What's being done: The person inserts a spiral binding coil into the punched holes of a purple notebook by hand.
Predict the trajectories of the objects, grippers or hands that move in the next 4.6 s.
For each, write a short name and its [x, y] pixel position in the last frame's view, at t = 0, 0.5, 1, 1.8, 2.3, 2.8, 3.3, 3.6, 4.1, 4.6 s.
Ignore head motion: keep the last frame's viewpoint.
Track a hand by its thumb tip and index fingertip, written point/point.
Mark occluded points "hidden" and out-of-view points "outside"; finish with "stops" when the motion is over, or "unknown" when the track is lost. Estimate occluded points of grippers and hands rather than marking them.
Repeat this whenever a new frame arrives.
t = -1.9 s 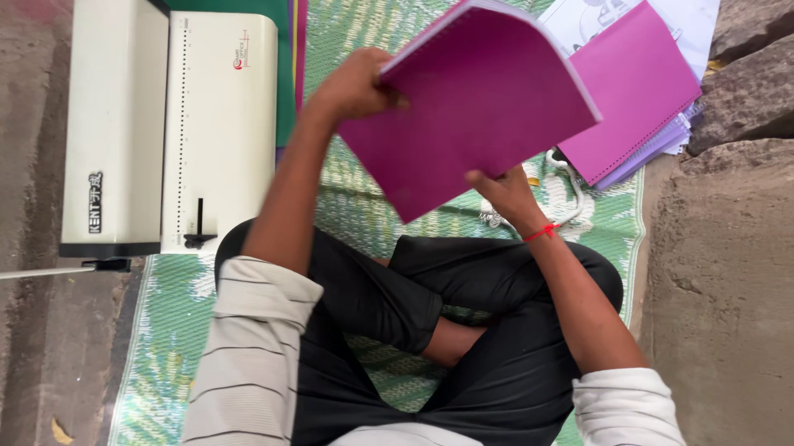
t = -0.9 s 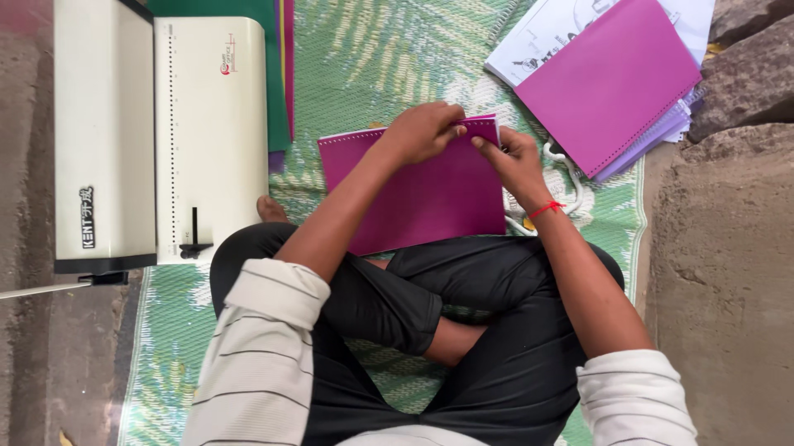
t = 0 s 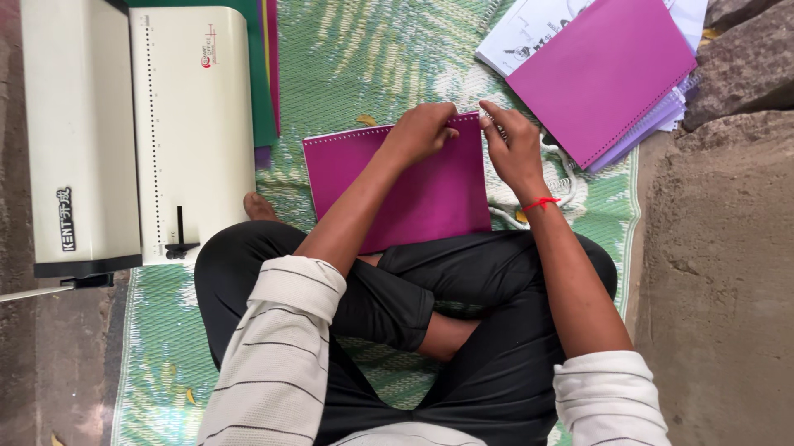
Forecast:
left hand: [456, 133]/[449, 119] [456, 137]/[455, 119] [458, 130]/[465, 112] [467, 123]/[474, 114] [459, 125]/[470, 114] [461, 125]/[470, 117] [466, 126]/[470, 122] [474, 125]/[471, 124] [467, 135]/[471, 126] [467, 133]/[473, 123]
right hand: [484, 121]/[481, 100] [488, 127]/[491, 114] [485, 127]/[490, 115] [483, 123]/[482, 116] [484, 123]/[485, 114] [486, 120]/[485, 116] [483, 119]/[482, 118] [481, 122]/[485, 116] [484, 129]/[483, 126] [485, 129]/[489, 122]

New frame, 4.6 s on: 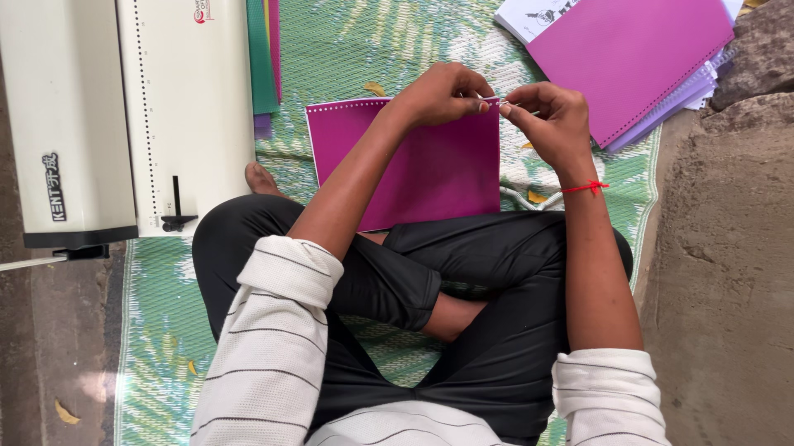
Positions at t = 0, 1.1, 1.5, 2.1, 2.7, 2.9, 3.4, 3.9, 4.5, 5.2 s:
purple punched notebook: [407, 164] [407, 162] [408, 161] [408, 160] [408, 161] [407, 162] [406, 163] [422, 154] stops
white spiral binding coil: [516, 107] [514, 107] [519, 100] [514, 98] [510, 99] [514, 102] [506, 108] [536, 101] [524, 99] [525, 99]
left hand: [485, 109]/[491, 98] [479, 91]/[483, 89] [482, 100]/[483, 94] [478, 101]/[480, 95] [470, 99]/[481, 94] [472, 100]/[483, 93] [482, 111]/[490, 99] [490, 90]/[502, 76] [484, 96]/[497, 80] [493, 100]/[497, 92]
right hand: [504, 106]/[509, 97] [498, 108]/[502, 97] [508, 97]/[509, 89] [508, 95]/[511, 88] [505, 92]/[508, 86] [503, 96]/[507, 91] [500, 110]/[500, 102] [509, 93]/[522, 84] [503, 97]/[513, 87] [506, 95]/[514, 83]

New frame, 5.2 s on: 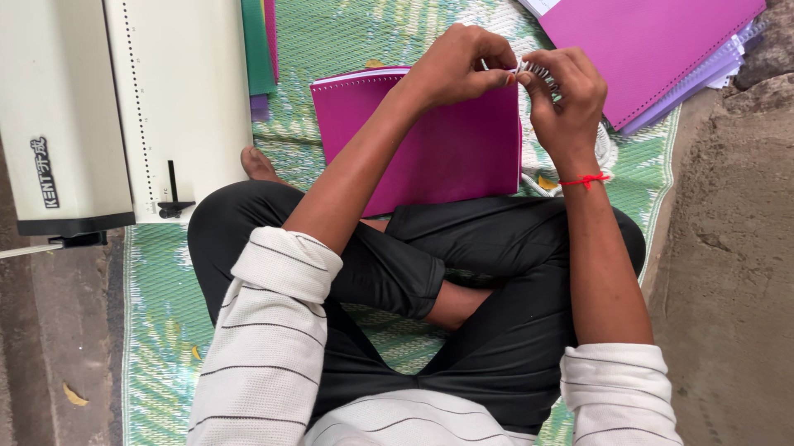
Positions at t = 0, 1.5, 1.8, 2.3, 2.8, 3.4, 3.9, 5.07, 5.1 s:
purple punched notebook: [424, 140] [429, 132] [432, 108] [449, 73] [491, 12] [486, 14] [488, 16] [492, 2] outside
white spiral binding coil: [541, 77] [563, 70] [573, 52] [594, 67] [619, 64] [589, 69] [598, 67] [593, 72] [593, 72]
left hand: [506, 78]/[510, 68] [458, 71]/[431, 66] [475, 54]/[444, 44] [359, 26]/outside [414, 1]/outside [404, 56]/[399, 41] [398, 66]/[405, 47] [405, 59]/[405, 36] [404, 59]/[401, 39]
right hand: [520, 72]/[530, 59] [541, 67]/[548, 53] [554, 52]/[564, 34] [541, 62]/[548, 45] [574, 48]/[585, 54] [541, 66]/[553, 55] [543, 67]/[557, 56] [549, 54]/[571, 49] [550, 52]/[570, 48]

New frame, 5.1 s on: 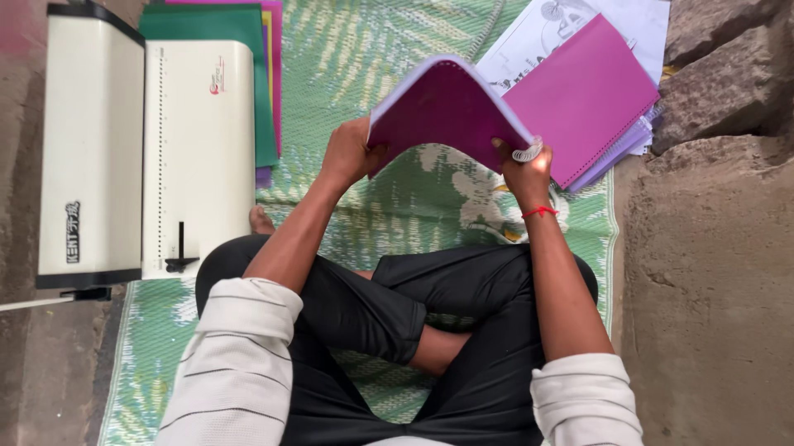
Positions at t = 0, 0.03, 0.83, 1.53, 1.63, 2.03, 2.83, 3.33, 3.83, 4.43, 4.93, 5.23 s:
purple punched notebook: [447, 104] [443, 98] [413, 179] [400, 210] [395, 204] stops
white spiral binding coil: [528, 151] [528, 152] [508, 174] [490, 165] [485, 145] [479, 133] [477, 136] [482, 135] [480, 143] [489, 138] [479, 140] [482, 137]
left hand: [382, 144]/[382, 128] [382, 144]/[379, 130] [348, 194]/[330, 173] [461, 142]/[473, 137] [459, 144]/[469, 137] [459, 143]/[465, 131] [460, 135]/[462, 128] [461, 141]/[462, 131] stops
right hand: [494, 139]/[510, 135] [494, 138]/[509, 134] [479, 187]/[484, 180] [462, 175]/[466, 170] [476, 151]/[474, 146] [479, 139]/[480, 133] [475, 135]/[475, 127] [475, 135]/[475, 127] [479, 131]/[479, 147] [474, 145]/[478, 130] [482, 140]/[484, 141] [480, 138]/[487, 135]

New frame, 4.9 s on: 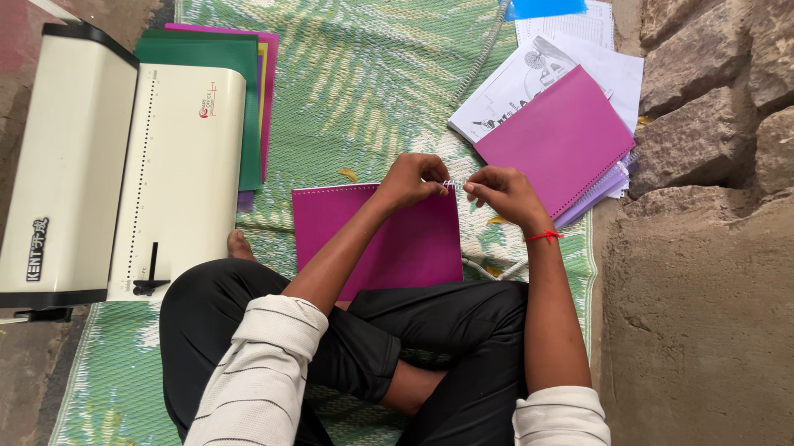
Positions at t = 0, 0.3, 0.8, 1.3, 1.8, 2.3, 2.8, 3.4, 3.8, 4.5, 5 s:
left hand: [442, 189]/[444, 180] [444, 187]/[445, 180] [440, 189]/[444, 173] [437, 175]/[442, 173] [437, 175]/[442, 173] [436, 183]/[443, 175] [435, 188]/[438, 178] [426, 201]/[433, 184] [425, 194]/[436, 183] [430, 198]/[433, 184] [441, 191]/[436, 186]
right hand: [467, 186]/[469, 188] [465, 184]/[472, 182] [468, 177]/[467, 183] [464, 185]/[468, 181] [461, 189]/[467, 177] [462, 191]/[468, 176] [461, 192]/[461, 173] [466, 187]/[469, 182] [466, 191]/[468, 178] [466, 188]/[468, 189] [467, 183]/[470, 191]

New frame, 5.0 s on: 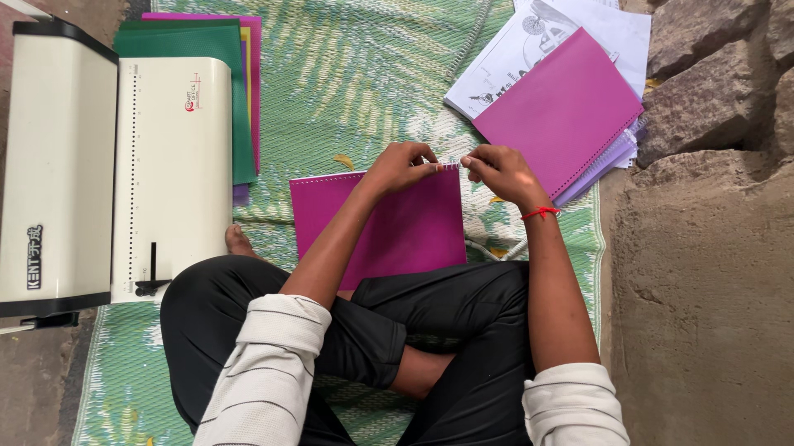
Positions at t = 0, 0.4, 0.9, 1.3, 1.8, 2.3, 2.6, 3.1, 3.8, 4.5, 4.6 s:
left hand: [438, 170]/[433, 165] [435, 157]/[427, 162] [437, 165]/[428, 164] [434, 173]/[428, 165] [430, 185]/[430, 164] [430, 190]/[431, 167] [428, 189]/[432, 168] [427, 179]/[430, 169] stops

